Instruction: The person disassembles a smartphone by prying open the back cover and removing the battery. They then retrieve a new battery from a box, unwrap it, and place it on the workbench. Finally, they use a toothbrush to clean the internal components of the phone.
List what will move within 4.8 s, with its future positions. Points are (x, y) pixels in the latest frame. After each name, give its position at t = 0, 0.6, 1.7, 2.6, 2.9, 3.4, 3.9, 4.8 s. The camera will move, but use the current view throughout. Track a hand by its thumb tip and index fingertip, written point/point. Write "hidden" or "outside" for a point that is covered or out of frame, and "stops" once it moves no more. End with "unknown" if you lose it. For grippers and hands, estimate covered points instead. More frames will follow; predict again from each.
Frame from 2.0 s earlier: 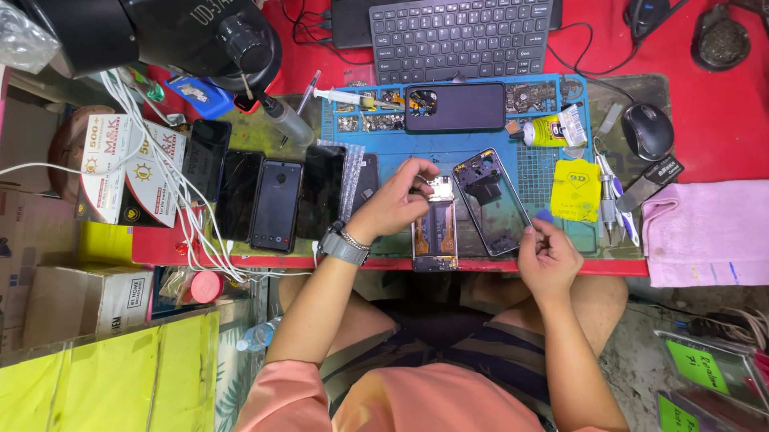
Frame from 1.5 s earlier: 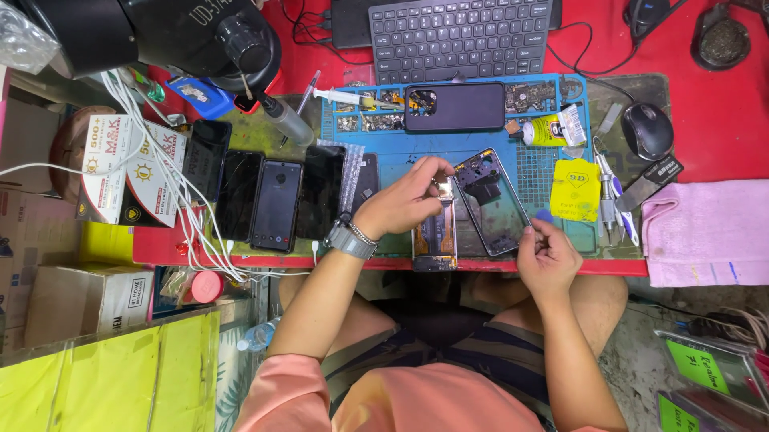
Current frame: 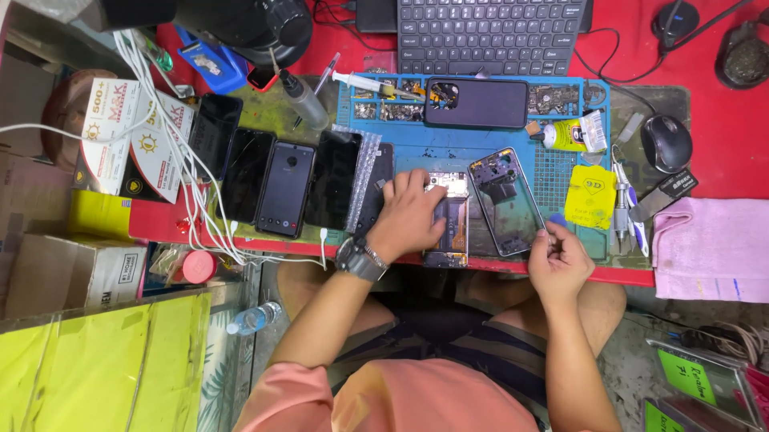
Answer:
empty dark phone housing frame: (506, 203) (506, 202) (529, 194) (481, 104) (481, 106) (472, 108) stops
opened smartphone with exposed internals: (448, 220) (446, 221) (446, 219) (471, 231) (456, 236) stops
white M&K cardboard box: (132, 140) (132, 140) (132, 140) (132, 140) (132, 140) (132, 140) (132, 140) (150, 129)
left hand: (442, 223)/(440, 199) (448, 207)/(442, 198) (431, 237)/(453, 205) (481, 260)/(493, 223) (463, 294)/(463, 255) unknown
right hand: (545, 231)/(547, 225) (545, 231)/(547, 225) (575, 217)/(578, 213) (528, 81)/(525, 82) (540, 87)/(551, 74) (326, 349)/(306, 346) (329, 347)/(347, 358) (447, 295)/(438, 305)

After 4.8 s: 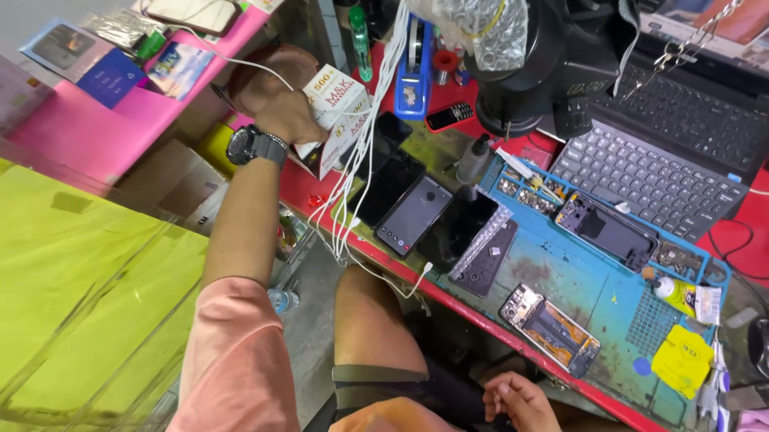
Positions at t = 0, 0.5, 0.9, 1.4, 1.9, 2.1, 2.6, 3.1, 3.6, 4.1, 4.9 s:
white M&K cardboard box: (333, 118) (334, 120) (242, 208) (538, 308) (570, 336) (551, 340) (535, 331) (486, 334) (487, 326) (476, 336) (502, 344)
bubble-wrapped replacement part: hidden hidden hidden hidden (564, 338) (548, 343) hidden hidden hidden hidden (530, 385)
left hand: (324, 140)/(303, 134) (323, 142)/(306, 130) (250, 214)/(209, 234) (532, 372)/(512, 298) (494, 290)/(532, 241) (499, 301)/(531, 301) (526, 361)/(525, 326) (492, 352)/(499, 334) (545, 331)/(537, 325) (528, 328)/(522, 335) (497, 381)/(504, 383)
right hand: (500, 382)/(486, 386) (488, 372)/(471, 379) (473, 370)/(461, 378) (533, 360)/(594, 308) (569, 368)/(644, 326) (547, 370)/(619, 317) (505, 353)/(610, 325) (491, 357)/(565, 306) (498, 361)/(567, 312) (505, 368)/(555, 315) (536, 395)/(589, 327)

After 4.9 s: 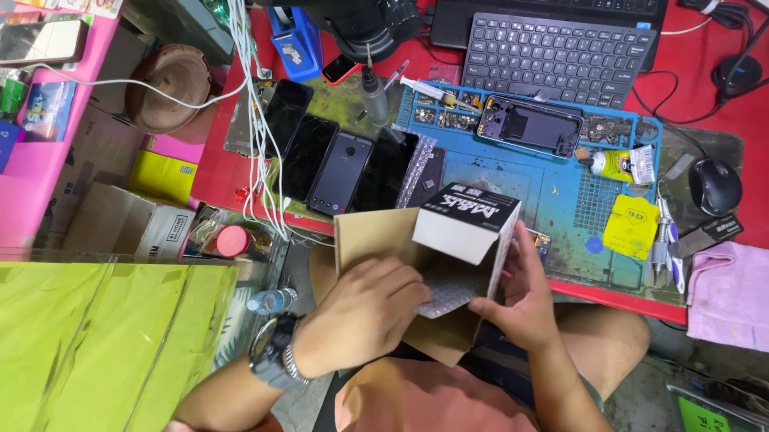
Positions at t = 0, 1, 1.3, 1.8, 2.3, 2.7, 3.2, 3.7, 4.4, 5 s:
white M&K cardboard box: (445, 266) (515, 256) (647, 232) (731, 260) (612, 353) (463, 347) (436, 352) (456, 269) hidden hidden
bubble-wrapped replacement part: (447, 294) (311, 257) (319, 263) (349, 283) (345, 303) (375, 392) (393, 422) (361, 387) (363, 368) (374, 329)
left hand: (415, 300)/(423, 300) (372, 235)/(392, 217) (346, 230)/(384, 216) (383, 246)/(417, 257) (411, 270)/(416, 286) (436, 348)/(464, 326) (436, 374)/(445, 354) (407, 333)/(419, 352) (409, 313)/(422, 333) (420, 290)/(432, 308)
right hand: (477, 302)/(519, 222) (544, 271)/(576, 234) (688, 289)/(710, 238) outside (655, 352)/(618, 282) (484, 344)/(487, 288) (440, 393)/(475, 313) (474, 262)/(505, 248) (489, 250)/(501, 242) (453, 289)/(461, 275)

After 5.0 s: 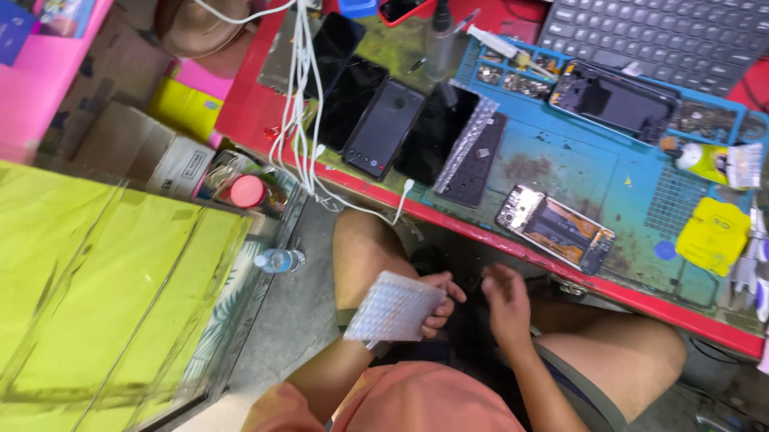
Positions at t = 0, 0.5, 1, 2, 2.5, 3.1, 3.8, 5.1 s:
bubble-wrapped replacement part: (394, 308) (514, 295) outside (740, 219) stops
left hand: (451, 275)/(462, 296) (460, 266)/(469, 269) (539, 240)/(574, 191) (509, 213)/(532, 205) (513, 209)/(536, 199) (519, 210)/(549, 200) stops
right hand: (486, 280)/(496, 266) (531, 312)/(529, 306) (736, 254)/outside (714, 244)/(742, 220) stops

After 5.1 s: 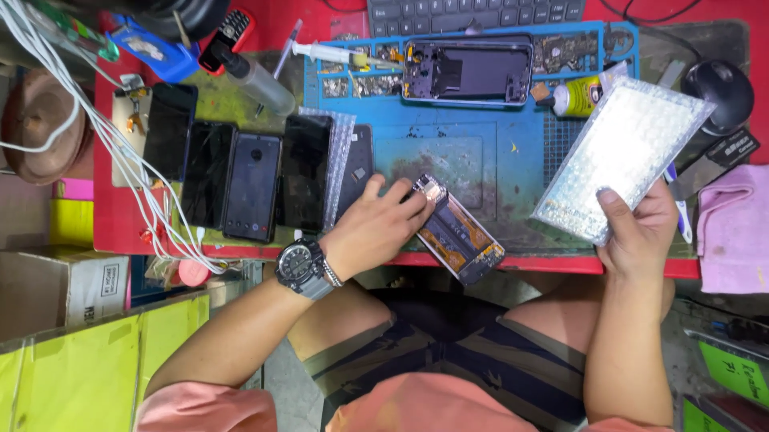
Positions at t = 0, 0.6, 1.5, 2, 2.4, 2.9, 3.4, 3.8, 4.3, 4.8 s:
opened smartphone with exposed internals: (455, 230) (457, 234) (421, 205) (421, 207) (422, 206) (420, 205) (423, 213) stops
left hand: (408, 224)/(430, 200) (431, 266)/(458, 236) (474, 239)/(464, 249) (482, 250)/(461, 255) (478, 246)/(457, 261) (477, 246)/(461, 252) (463, 239)/(474, 240) (478, 238)/(468, 241) (475, 234)/(472, 221) (470, 222)/(465, 232)

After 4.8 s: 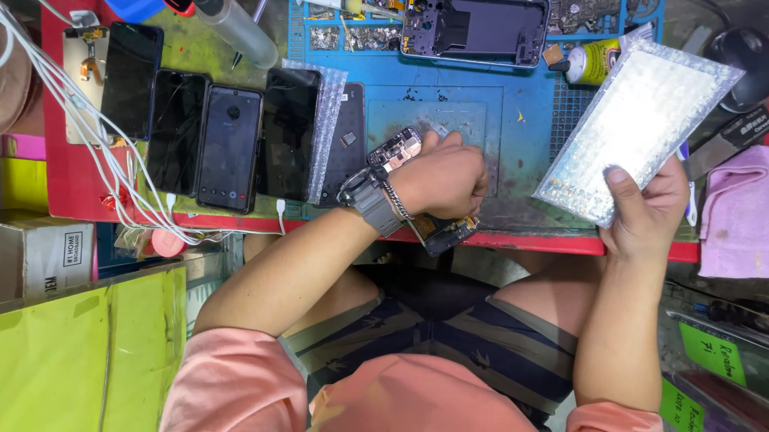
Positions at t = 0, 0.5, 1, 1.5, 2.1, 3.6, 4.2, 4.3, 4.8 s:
bubble-wrapped replacement part: (637, 132) (613, 134) (609, 134) (610, 132) (609, 132) (615, 139) stops
left hand: (469, 199)/(464, 210) (467, 206)/(460, 209) (465, 203)/(460, 208) (467, 195)/(460, 208) (465, 182)/(464, 206) (441, 256)/(440, 227) (430, 255)/(428, 235) (431, 255)/(427, 236) (453, 247)/(444, 237)
right hand: (613, 170)/(641, 130) (593, 167)/(612, 144) (588, 165)/(609, 143) (586, 165)/(608, 141) (587, 164)/(608, 140) (604, 172)/(623, 143) stops

